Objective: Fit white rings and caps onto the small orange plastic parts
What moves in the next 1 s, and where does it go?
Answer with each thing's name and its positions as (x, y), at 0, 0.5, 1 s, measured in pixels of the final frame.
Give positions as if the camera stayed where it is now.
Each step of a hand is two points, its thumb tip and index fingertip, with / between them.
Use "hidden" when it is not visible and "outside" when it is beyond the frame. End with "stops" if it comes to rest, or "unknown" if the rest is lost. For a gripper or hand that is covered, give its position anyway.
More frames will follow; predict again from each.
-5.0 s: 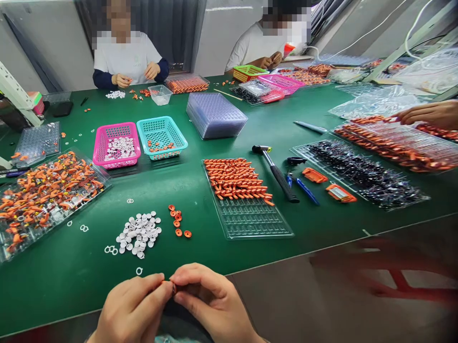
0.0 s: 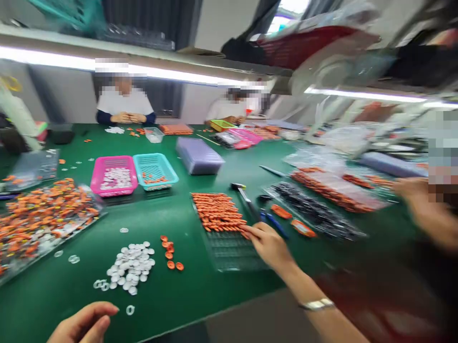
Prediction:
clear tray of loose orange parts: (43, 224) (43, 224) (49, 235)

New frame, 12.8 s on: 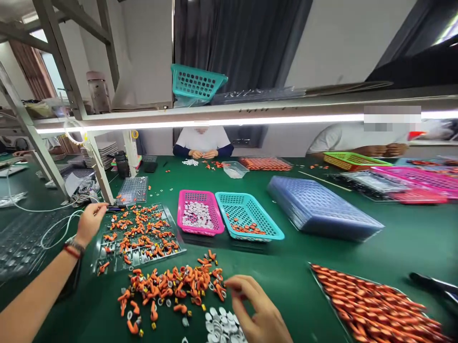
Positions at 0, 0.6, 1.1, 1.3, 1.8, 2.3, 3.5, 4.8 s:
small orange plastic part: hidden hidden hidden hidden (190, 277) (225, 314) (223, 306) (226, 319)
pile of orange plastic parts: (174, 288) (176, 287) (174, 290) (172, 287) (176, 290) (157, 285) stops
right hand: (232, 290)/(223, 287) (192, 267)/(191, 263) (181, 279)/(179, 276) (180, 277)/(178, 275) (191, 281)/(187, 271) (226, 321)/(221, 309) (224, 314)/(225, 308) (213, 322)/(223, 317)

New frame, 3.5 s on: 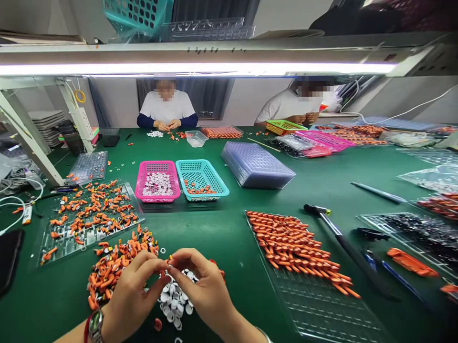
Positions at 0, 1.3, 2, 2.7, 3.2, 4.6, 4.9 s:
small orange plastic part: (169, 262) (172, 272) (174, 270) hidden hidden (184, 264) (181, 262)
left hand: (164, 273)/(170, 270) (168, 267)/(173, 268) (169, 270)/(170, 275) (170, 309)/(163, 302) (170, 309)/(163, 307) (154, 317)/(161, 328) (162, 290)/(168, 296)
right hand: (169, 268)/(171, 263) (160, 277)/(169, 271) (176, 272)/(173, 280) (173, 304)/(165, 303) (175, 307)/(165, 309) (183, 264)/(181, 270) (182, 264)/(180, 270)

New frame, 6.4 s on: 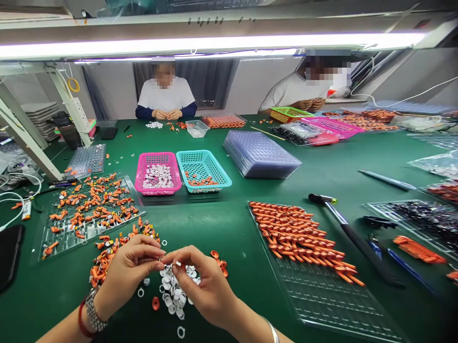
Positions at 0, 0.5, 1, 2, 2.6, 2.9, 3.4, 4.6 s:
small orange plastic part: (177, 264) (183, 266) (183, 269) (176, 268) (188, 267) (193, 259) (188, 271) (183, 271)
small white ring: (162, 259) (167, 265) (167, 269) (166, 268) hidden hidden hidden hidden
round orange cap: (156, 303) (156, 303) (156, 303) (156, 303) (168, 277) (174, 264) (177, 272) (177, 275)
left hand: (165, 264)/(166, 257) (168, 272)/(171, 264) (168, 273)/(173, 267) (164, 272)/(163, 250) (160, 297)/(166, 303) (180, 271)/(182, 263) (177, 277)/(180, 272) (177, 279)/(180, 278)
right hand: (176, 268)/(172, 269) (172, 266)/(177, 269) (172, 268)/(176, 272) (165, 268)/(170, 271) (177, 269)/(183, 271) (182, 263)/(189, 263) (185, 276)/(186, 275) (176, 277)/(179, 276)

